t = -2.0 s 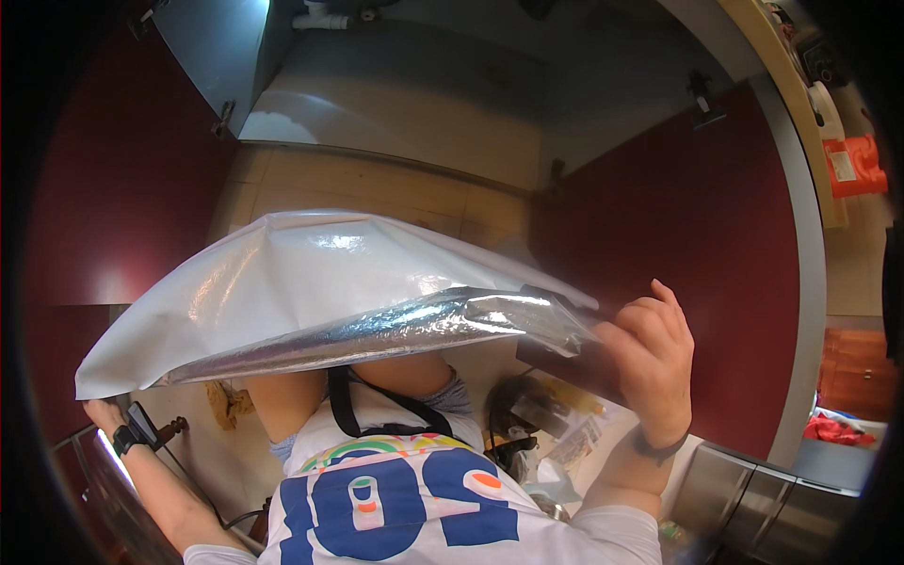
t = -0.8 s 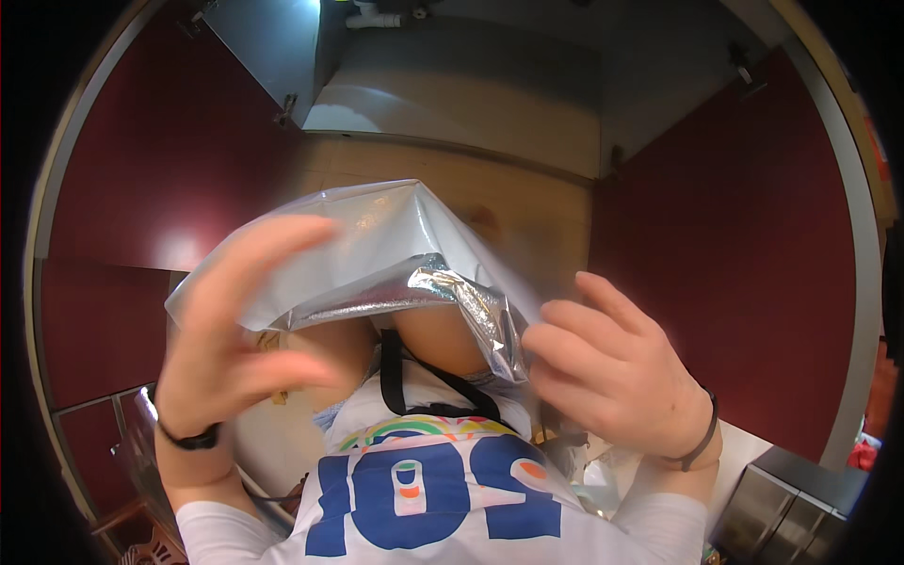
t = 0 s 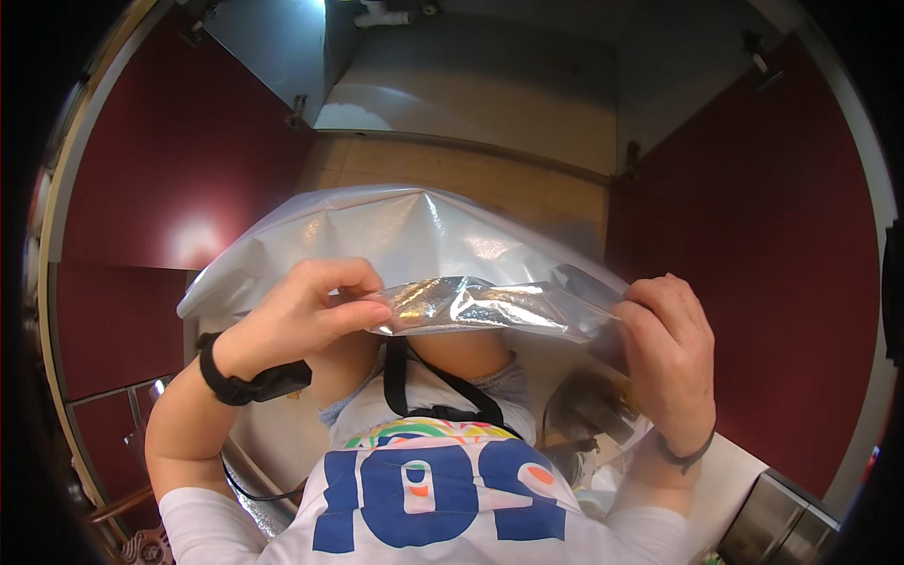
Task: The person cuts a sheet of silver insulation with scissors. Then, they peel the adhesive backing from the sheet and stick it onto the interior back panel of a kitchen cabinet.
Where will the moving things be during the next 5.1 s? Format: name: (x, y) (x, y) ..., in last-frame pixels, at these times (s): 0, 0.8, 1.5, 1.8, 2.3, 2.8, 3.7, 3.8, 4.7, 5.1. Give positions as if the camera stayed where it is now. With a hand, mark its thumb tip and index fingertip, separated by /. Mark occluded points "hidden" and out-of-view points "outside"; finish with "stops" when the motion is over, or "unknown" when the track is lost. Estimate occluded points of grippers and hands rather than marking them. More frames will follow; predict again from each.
silver adhesive insulation sheet: (410, 254) (402, 287) (362, 289) (354, 293) (356, 297) (390, 288) (447, 320) (455, 316) (463, 295) (471, 279)
left hand: (387, 316)/(377, 303) (337, 386)/(334, 378) (334, 397)/(343, 390) (323, 398)/(337, 389) (317, 401)/(329, 388) (252, 383)/(263, 348) (534, 310)/(563, 285) (534, 310)/(560, 291) (545, 255)/(569, 250) (548, 240)/(560, 226)
right hand: (630, 321)/(628, 310) (607, 379)/(597, 349) (579, 347)/(548, 320) (569, 347)/(545, 328) (603, 297)/(602, 294) (626, 323)/(624, 326) (570, 316)/(595, 306) (569, 316)/(594, 306) (570, 257)/(556, 240) (582, 253)/(581, 237)

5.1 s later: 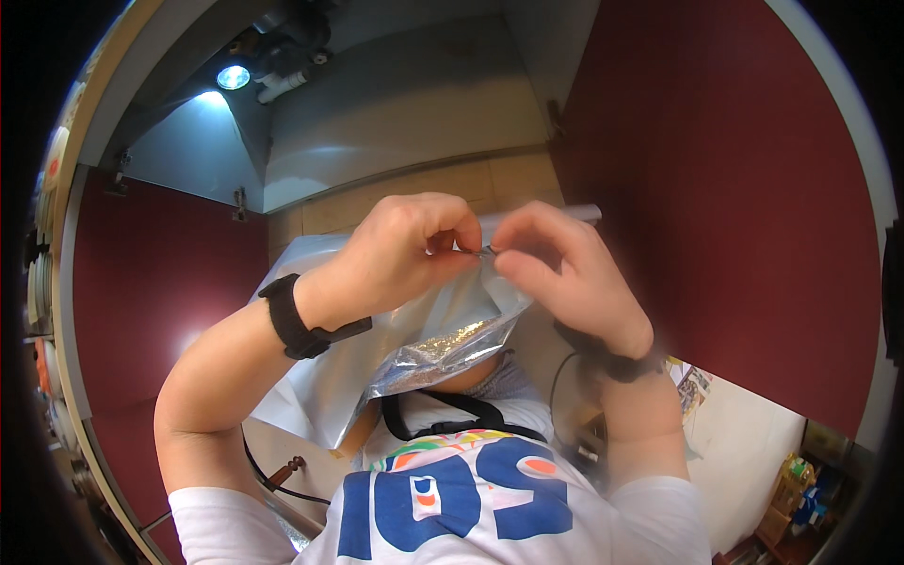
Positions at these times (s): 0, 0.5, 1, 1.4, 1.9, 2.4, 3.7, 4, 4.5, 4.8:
silver adhesive insulation sheet: (403, 332) (408, 320) (412, 333) (410, 334) (411, 335) (408, 311) (394, 309) (389, 306) (374, 328) (382, 328)
left hand: (466, 261)/(471, 244) (490, 237)/(486, 217) (489, 240)/(488, 225) (483, 226)/(487, 212) (495, 231)/(498, 223) (499, 230)/(501, 223) (464, 211)/(464, 201) (472, 190)/(472, 183) (504, 207)/(503, 193) (487, 255)/(483, 224)
right hand: (496, 266)/(497, 245) (515, 238)/(517, 225) (520, 226)/(522, 224) (519, 224)/(520, 224) (531, 233)/(532, 233) (532, 265)/(537, 230) (498, 178)/(471, 164) (505, 134)/(496, 133) (506, 194)/(521, 189) (543, 234)/(556, 232)

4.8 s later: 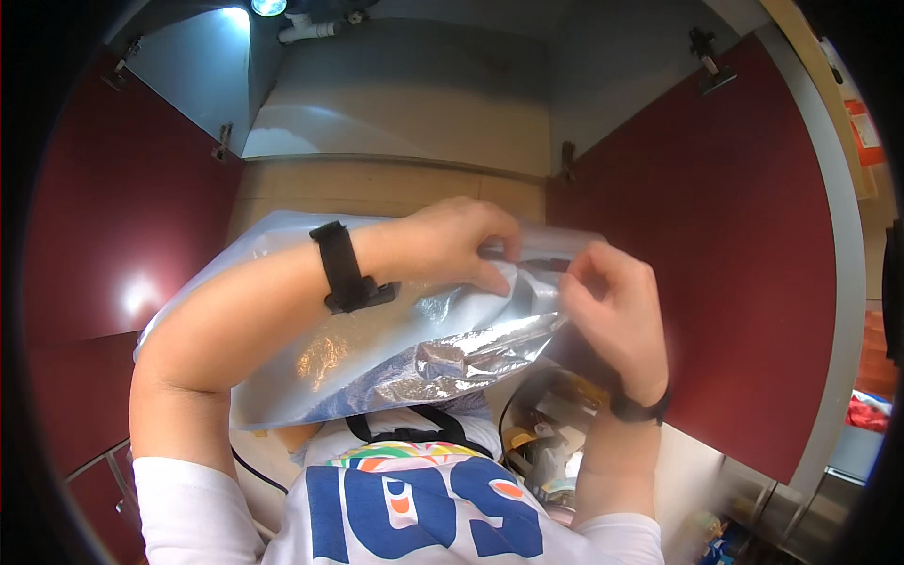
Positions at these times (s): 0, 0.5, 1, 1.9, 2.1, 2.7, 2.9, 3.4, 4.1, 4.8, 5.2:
silver adhesive insulation sheet: (381, 328) (395, 357) (464, 357) (460, 398) (452, 402) (445, 398) (444, 397) (459, 388) (430, 383) (423, 386) (432, 347)
left hand: (504, 282)/(505, 251) (485, 324)/(469, 306) (483, 338)/(461, 321) (543, 412)/(572, 422) (531, 428)/(554, 434) (525, 420)/(534, 415) (523, 416)/(533, 412) (554, 396)/(596, 350) (409, 355)/(457, 337) (407, 363)/(451, 341) (395, 241)/(424, 195)
right hand: (567, 280)/(576, 281) (641, 305)/(641, 316) (642, 437)/(639, 434) (539, 499)/(546, 497) (533, 501)/(542, 498) (528, 496)/(536, 495) (525, 496)/(533, 495) (564, 481)/(562, 477) (580, 483)/(576, 482) (605, 495)/(600, 498) (620, 473)/(610, 477)

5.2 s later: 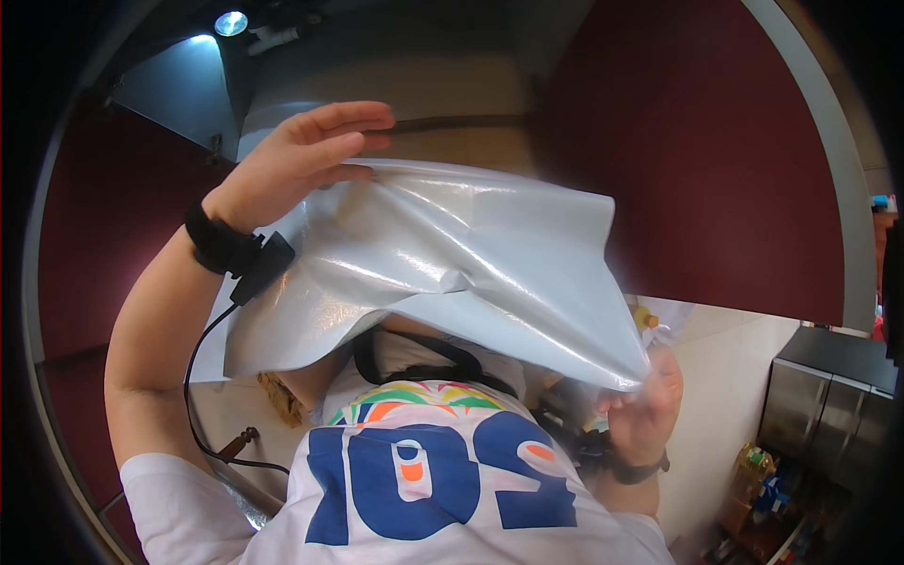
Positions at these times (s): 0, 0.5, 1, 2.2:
silver adhesive insulation sheet: (424, 257) (403, 257) (378, 255) (287, 275)
left hand: (362, 145)/(387, 113) (345, 397)/(326, 332) (349, 356)/(340, 331) (219, 396)/(219, 391)
right hand: (654, 368)/(643, 378) (688, 341)/(669, 351) (709, 317)/(696, 325) (733, 176)/(738, 142)

